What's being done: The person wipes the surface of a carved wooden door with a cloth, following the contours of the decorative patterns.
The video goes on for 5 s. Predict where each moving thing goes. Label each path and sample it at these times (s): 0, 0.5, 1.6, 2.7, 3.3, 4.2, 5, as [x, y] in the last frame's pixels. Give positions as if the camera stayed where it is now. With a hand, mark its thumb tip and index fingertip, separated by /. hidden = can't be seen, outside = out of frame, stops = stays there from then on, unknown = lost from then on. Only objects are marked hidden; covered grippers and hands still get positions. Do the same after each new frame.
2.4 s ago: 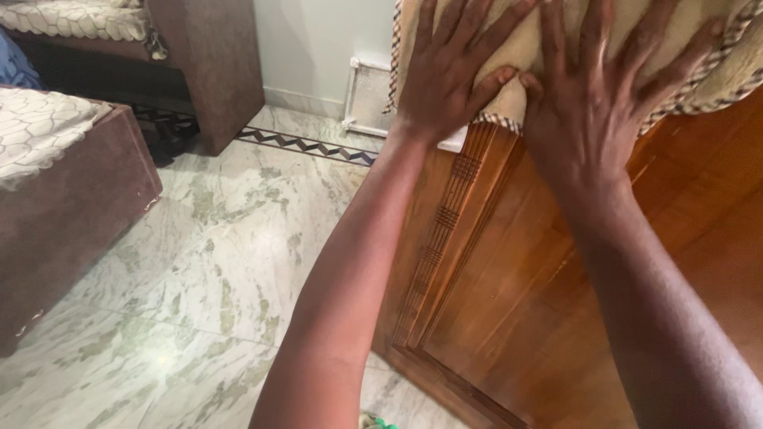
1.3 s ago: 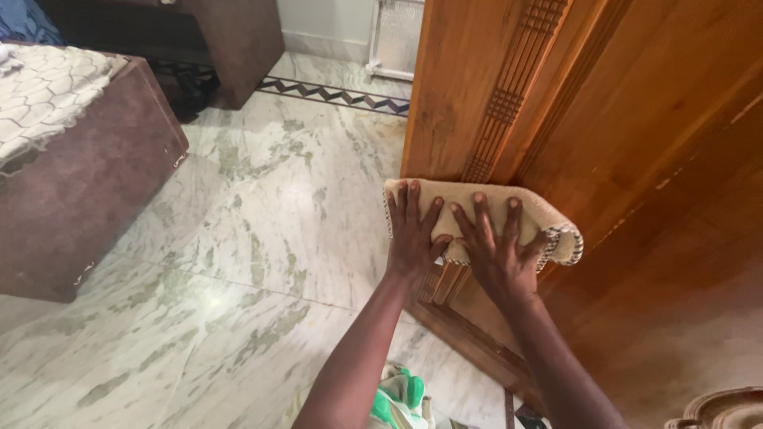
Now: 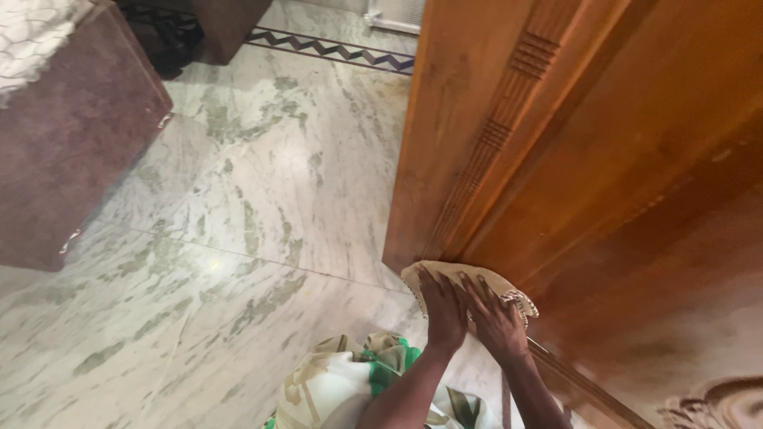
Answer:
beige cloth with checkered trim: [467, 290] [542, 294] [613, 331] [661, 329] outside outside [710, 404]
left hand: [463, 298]/[438, 273] [528, 306]/[518, 269] [580, 338]/[599, 315] [630, 342]/[657, 316] outside [746, 424]/outside [686, 418]/[752, 424]
right hand: [479, 313]/[460, 283] [552, 319]/[542, 286] [599, 344]/[615, 324] [664, 353]/[662, 323] outside outside [691, 424]/[724, 415]

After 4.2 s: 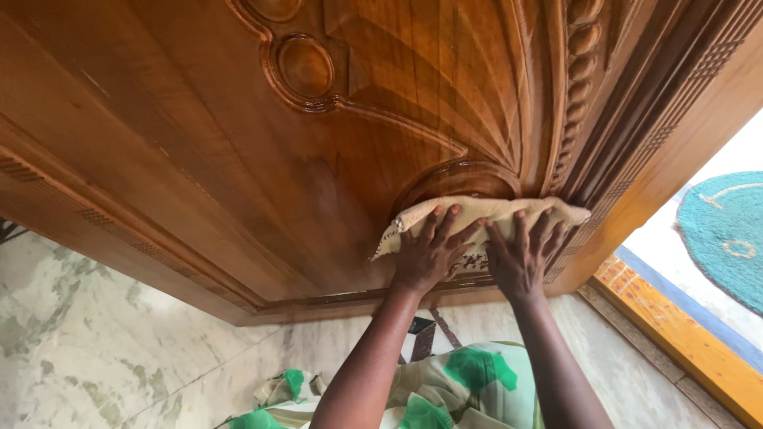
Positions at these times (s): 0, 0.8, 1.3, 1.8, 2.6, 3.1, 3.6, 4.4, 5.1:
beige cloth with checkered trim: [477, 223] [456, 245] [492, 229] [467, 258] [475, 226] [441, 232] [443, 212] [451, 180] [420, 105]
left hand: [468, 243]/[481, 223] [448, 265]/[464, 243] [476, 235]/[510, 225] [452, 272]/[486, 259] [440, 252]/[441, 214] [402, 205]/[407, 171] [401, 207]/[404, 172] [350, 162]/[322, 121] [332, 129]/[294, 74]
right hand: [487, 239]/[487, 220] [468, 263]/[470, 244] [500, 247]/[513, 228] [474, 281]/[499, 257] [463, 233]/[486, 205] [402, 254]/[426, 212] [419, 228]/[429, 187] [433, 185]/[424, 159] [377, 128]/[375, 88]

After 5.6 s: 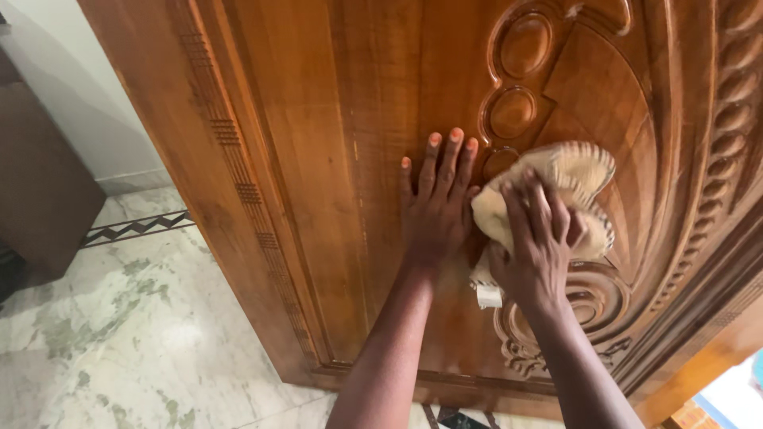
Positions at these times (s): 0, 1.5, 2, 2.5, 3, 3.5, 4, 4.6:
beige cloth with checkered trim: [545, 212] [531, 189] [581, 202] [534, 169] [531, 138] [535, 136] [550, 93] [540, 101]
left hand: [474, 182]/[469, 139] [462, 189]/[471, 144] [474, 190]/[468, 146] [447, 189]/[464, 148] [437, 130]/[469, 80] [470, 124]/[467, 72] [454, 107]/[471, 70] [466, 97]/[466, 33]
right hand: [503, 243]/[509, 187] [502, 222]/[485, 174] [546, 235]/[549, 181] [509, 216]/[489, 158] [497, 186]/[478, 131] [506, 181]/[494, 122] [521, 141]/[510, 69] [501, 148]/[497, 62]

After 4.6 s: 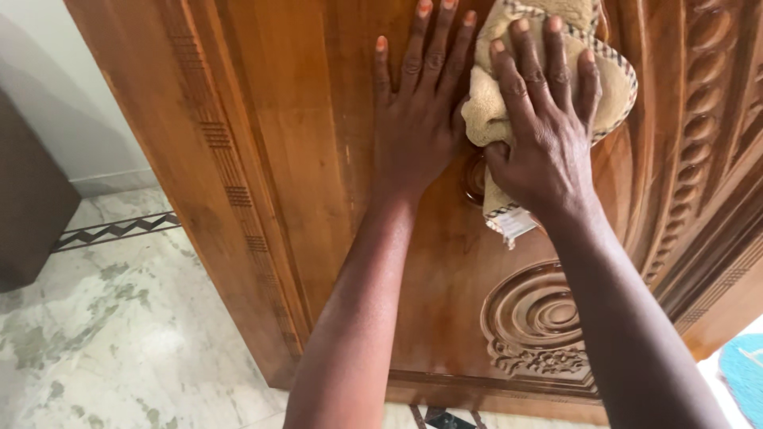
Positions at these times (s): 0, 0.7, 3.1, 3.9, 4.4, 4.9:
beige cloth with checkered trim: [546, 89] [549, 136] hidden hidden hidden [586, 124]
left hand: [467, 85]/[468, 14] [475, 116]/[503, 59] unknown
right hand: [503, 140]/[502, 46] [507, 184]/[512, 109] unknown

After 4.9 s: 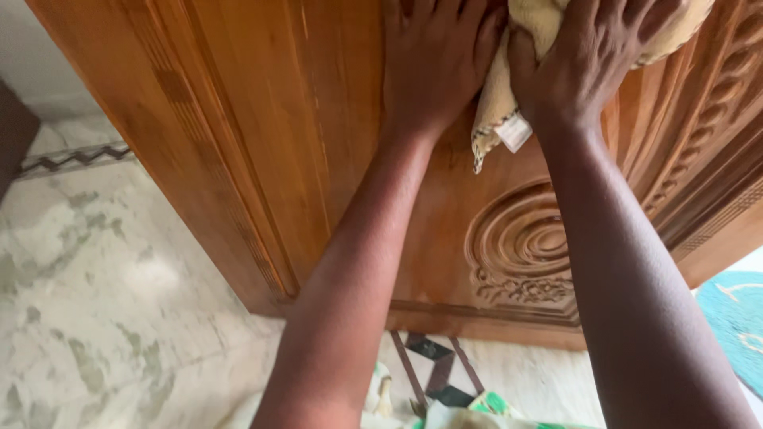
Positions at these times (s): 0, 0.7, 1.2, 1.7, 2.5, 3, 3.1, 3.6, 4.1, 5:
beige cloth with checkered trim: [578, 36] [583, 20] [602, 19] [592, 113] [518, 225] [580, 224] [592, 224] [585, 221] [548, 230] [593, 234]
left hand: [498, 17]/outside [495, 20]/outside [516, 23]/outside [505, 135]/[502, 71] [468, 218]/[474, 170] [466, 253]/[462, 209] [467, 255]/[465, 210] [471, 270]/[464, 219] [453, 274]/[479, 237] [471, 282]/[472, 237]
right hand: [533, 43]/outside [513, 42]/outside [522, 40]/outside [516, 142]/[572, 78] [475, 251]/[485, 206] [526, 249]/[554, 205] [532, 245]/[570, 200] [542, 262]/[550, 210] [505, 272]/[510, 223] [529, 256]/[576, 208]

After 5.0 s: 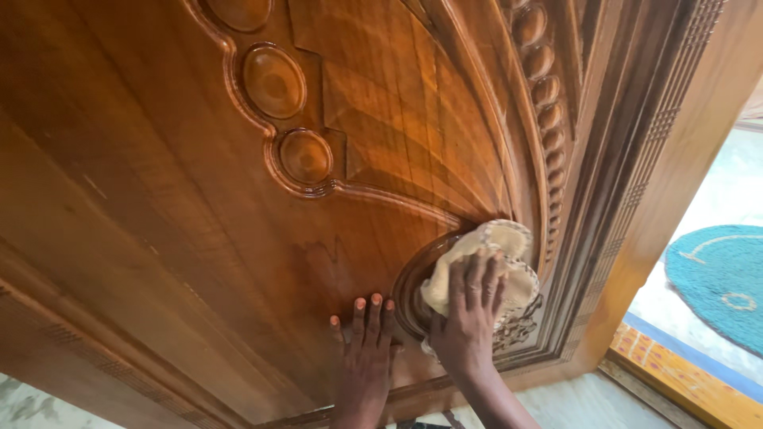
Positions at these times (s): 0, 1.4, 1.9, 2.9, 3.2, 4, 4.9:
beige cloth with checkered trim: [483, 276] [492, 279] [497, 263] [455, 285] [459, 318] [454, 290] [489, 300]
right hand: [439, 309]/[460, 259] [461, 316]/[473, 263] [469, 302]/[451, 261] [422, 323]/[412, 284] [448, 362]/[417, 325] [441, 331]/[409, 298] [465, 321]/[511, 269]

